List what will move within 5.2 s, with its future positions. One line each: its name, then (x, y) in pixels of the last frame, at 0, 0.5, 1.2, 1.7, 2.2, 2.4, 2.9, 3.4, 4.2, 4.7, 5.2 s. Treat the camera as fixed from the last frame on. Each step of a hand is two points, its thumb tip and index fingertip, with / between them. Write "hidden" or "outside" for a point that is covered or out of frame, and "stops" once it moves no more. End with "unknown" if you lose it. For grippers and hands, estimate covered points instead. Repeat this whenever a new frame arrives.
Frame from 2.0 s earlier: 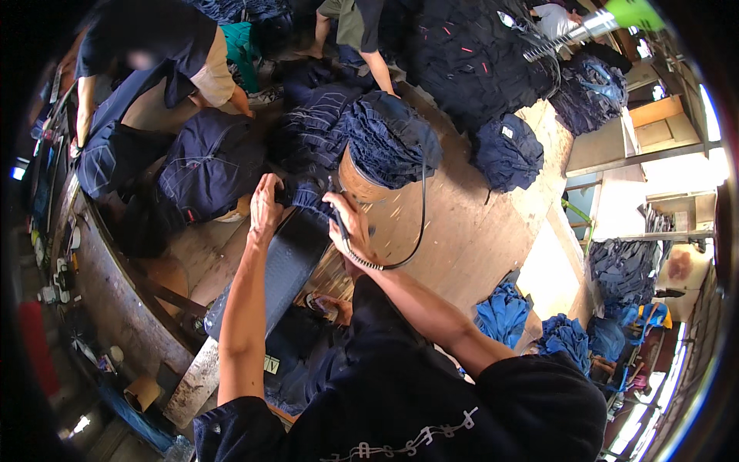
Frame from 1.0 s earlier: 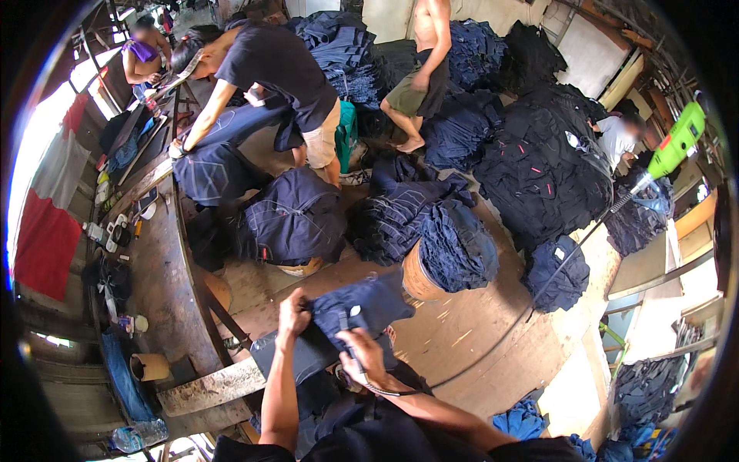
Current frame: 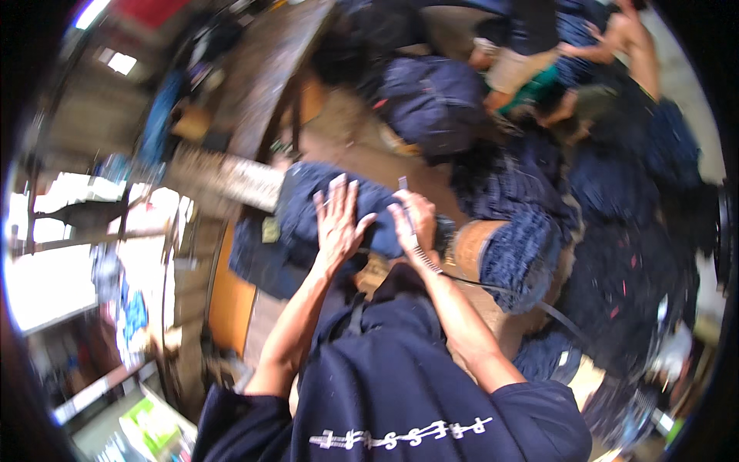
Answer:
dark blue denim shorts: (352, 210) (339, 210) (336, 209) (333, 209) (344, 215) (346, 214) (335, 217) (335, 216) (340, 211) (325, 222) (325, 222)
rotary grinder handpiece with flexible shaft: (410, 219) (383, 201) (380, 202) (381, 211) (356, 202) (356, 205) (357, 206) (361, 196) (382, 194) (346, 225) (342, 226)
flat black rubber pad: (216, 141) (216, 141) (228, 144) (275, 203) (306, 185) (306, 183) (313, 178) (320, 176) (309, 192) stops
left hand: (372, 220)/(351, 187) (282, 203)/(261, 189) (238, 135)/(216, 129) (271, 190)/(259, 179) (291, 184)/(282, 172) (287, 185)/(278, 174) (301, 174)/(298, 152) (312, 168)/(312, 157) (324, 212)/(322, 184) (319, 213)/(321, 180) (318, 214)/(320, 179)
right hand: (393, 207)/(398, 195) (356, 197)/(367, 175) (353, 193)/(374, 175) (362, 198)/(362, 180) (352, 200)/(331, 186) (353, 200)/(332, 185) (350, 196)/(333, 186) (341, 189)/(341, 176) (357, 174)/(362, 166) (341, 221)/(335, 209) (339, 222)/(330, 211)

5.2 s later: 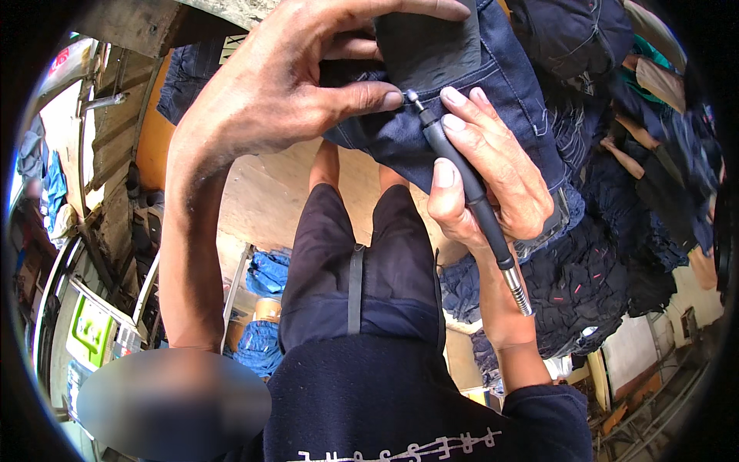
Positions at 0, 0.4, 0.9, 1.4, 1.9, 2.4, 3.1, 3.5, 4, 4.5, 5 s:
rotary grinder handpiece with flexible shaft: (464, 179) (465, 176) (465, 177) (503, 167) (496, 164) (495, 165) (525, 152) (518, 152) (517, 151) (517, 149) (578, 182)
flat black rubber pad: (427, 46) (425, 51) (424, 55) (455, 60) (448, 63) (439, 66) (467, 50) (471, 40) (471, 39) (464, 41) (453, 26)
left hand: (403, 103)/(459, 13) (409, 104)/(459, 14) (407, 102)/(454, 13) (452, 114)/(479, 12) (437, 113)/(471, 19) (436, 112)/(472, 16) (463, 106)/(475, 11) (455, 107)/(469, 6) (455, 109)/(469, 8) (452, 110)/(470, 9) (410, 56)/outside
right hand: (451, 153)/(450, 118) (449, 157)/(452, 117) (451, 159)/(456, 116) (496, 146)/(501, 103) (482, 148)/(485, 103) (482, 146)/(486, 104) (513, 132)/(520, 93) (502, 132)/(508, 90) (505, 130)/(510, 89) (505, 129)/(511, 88) (589, 187)/(593, 137)

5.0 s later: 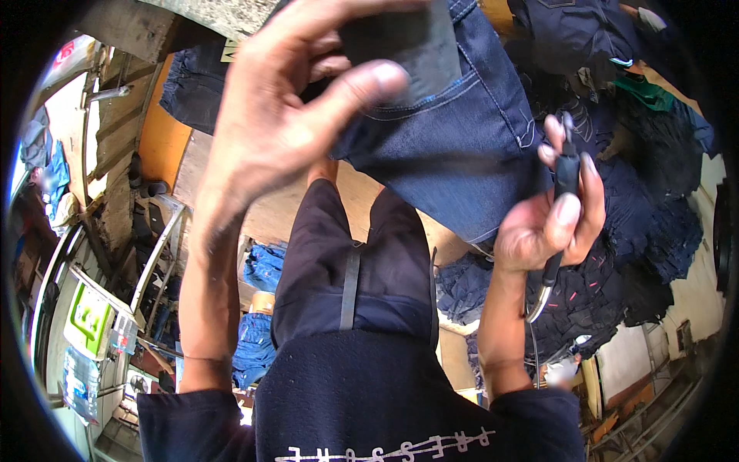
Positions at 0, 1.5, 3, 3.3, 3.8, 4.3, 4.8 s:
dark blue denim shorts: (439, 133) (294, 15) (394, 111) (394, 96) (348, 80) (362, 72) (362, 86)
rotary grinder handpiece with flexible shaft: (563, 196) (544, 125) (492, 220) (492, 206) (525, 211) (488, 230) (462, 233)
left hand: (388, 69)/outside (442, 83)/(466, 6) (517, 55)/(524, 42) (513, 43)/(520, 31) (509, 72)/(513, 23) (371, 161)/(379, 153) (374, 163)/(382, 155)
right hand: (574, 202)/(583, 150) (514, 72)/(531, 66) (479, 194)/(481, 172) (477, 183)/(480, 160) (514, 191)/(521, 164) (473, 203)/(474, 177) (447, 205)/(446, 185)

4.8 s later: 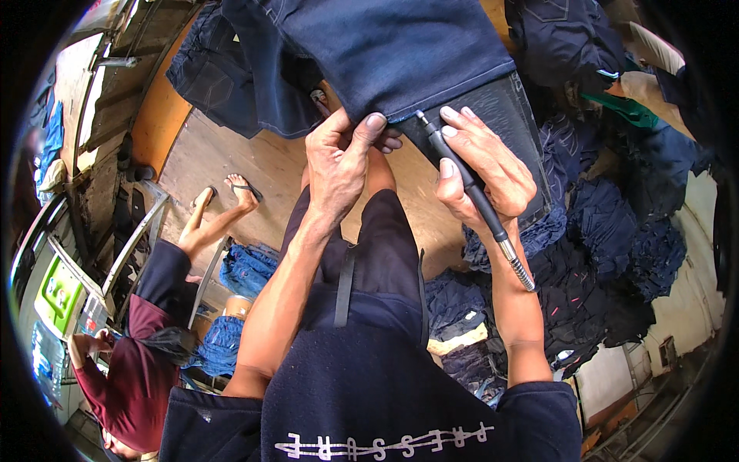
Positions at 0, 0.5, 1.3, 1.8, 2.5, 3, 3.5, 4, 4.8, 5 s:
dark blue denim shorts: (375, 49) (380, 50) (381, 52) (378, 52) (384, 55) (383, 57) (384, 57) (383, 62) outside (379, 8)
rotary grinder handpiece with flexible shaft: (464, 179) (477, 172) (494, 165) (505, 156) (508, 155) (497, 160) (477, 168) (451, 183) (531, 120) (549, 145)
left hand: (379, 115)/(386, 114) (378, 116)/(385, 111) (379, 120)/(385, 112) (376, 118)/(384, 116) (377, 119)/(385, 119) (381, 118)/(387, 118) (383, 113)/(392, 112) (383, 116)/(389, 115) (268, 12)/(252, 11) (308, 39)/(290, 11)
right hand: (449, 153)/(449, 129) (462, 148)/(465, 123) (486, 140)/(490, 112) (496, 126)/(506, 104) (496, 127)/(512, 105) (487, 135)/(496, 107) (462, 146)/(467, 116) (439, 160)/(436, 133) (485, 58)/(530, 54) (518, 90)/(537, 92)

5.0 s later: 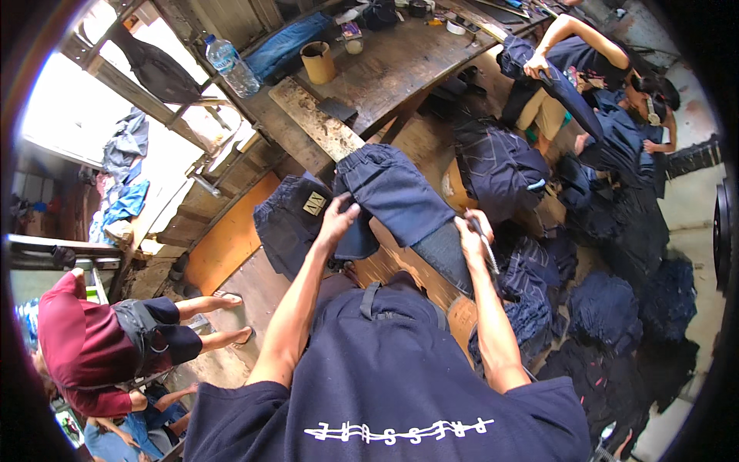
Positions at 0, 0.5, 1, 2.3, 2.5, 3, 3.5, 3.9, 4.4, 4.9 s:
dark blue denim shorts: (390, 194) (401, 212) (441, 249) (421, 210) (417, 209) (405, 208) (416, 211) (421, 212) (434, 214) (413, 212)
rotary grinder handpiece with flexible shaft: (483, 240) (494, 243) (518, 274) (459, 263) (438, 253) (457, 255) (395, 197) (400, 194) (411, 216) (464, 243)
flat black rubber pad: (338, 111) (338, 111) (338, 111) (338, 111) (338, 111) (338, 113) (352, 123) (366, 174) (373, 184) (384, 189)
left hand: (361, 209)/(350, 194) (363, 186)/(344, 173) (406, 240)/(398, 221) (417, 207)/(416, 181) (393, 197)/(400, 178) (345, 119)/(320, 97) (343, 120)/(337, 110) (374, 180)/(366, 167) (373, 191)/(372, 179) (386, 192)/(382, 176)
right hand: (457, 219)/(466, 216) (465, 233)/(474, 230) (493, 264)/(502, 262) (441, 240)/(457, 232) (421, 242)/(435, 232) (439, 238)/(459, 235) (396, 191)/(402, 182) (400, 185)/(404, 180) (407, 204)/(416, 199) (465, 222)/(460, 218)

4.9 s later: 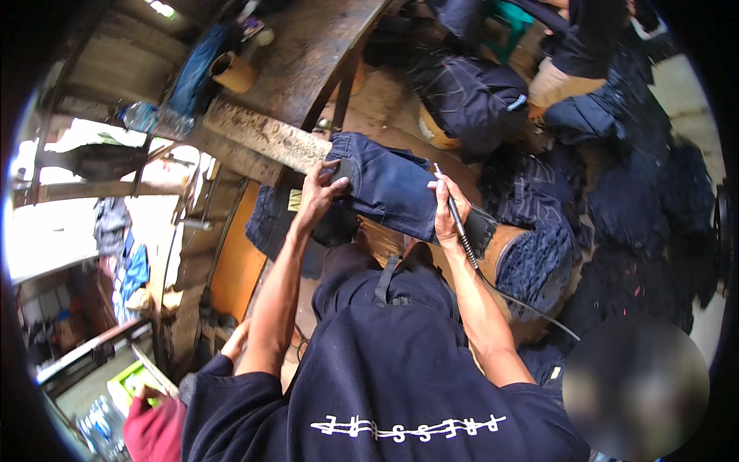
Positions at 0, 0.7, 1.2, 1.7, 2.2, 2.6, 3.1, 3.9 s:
dark blue denim shorts: (383, 187) (370, 168) (366, 175) stops
rotary grinder handpiece with flexible shaft: (449, 202) (390, 204) (384, 204) (381, 206) (381, 205) (389, 185) (384, 192) (383, 193)
left hand: (347, 177)/(339, 161) (363, 201)/(339, 164) (358, 197)/(342, 165) (358, 198)/(342, 161) (357, 199)/(342, 163) (359, 202)/(340, 165) (363, 196)/(342, 164) (362, 195)/(342, 165)
right hand: (442, 180)/(438, 175) (377, 196)/(372, 187) (379, 200)/(374, 189) (377, 202)/(372, 190) (378, 201)/(371, 189) (385, 183)/(377, 171) (381, 190)/(374, 178) (381, 191)/(373, 178)

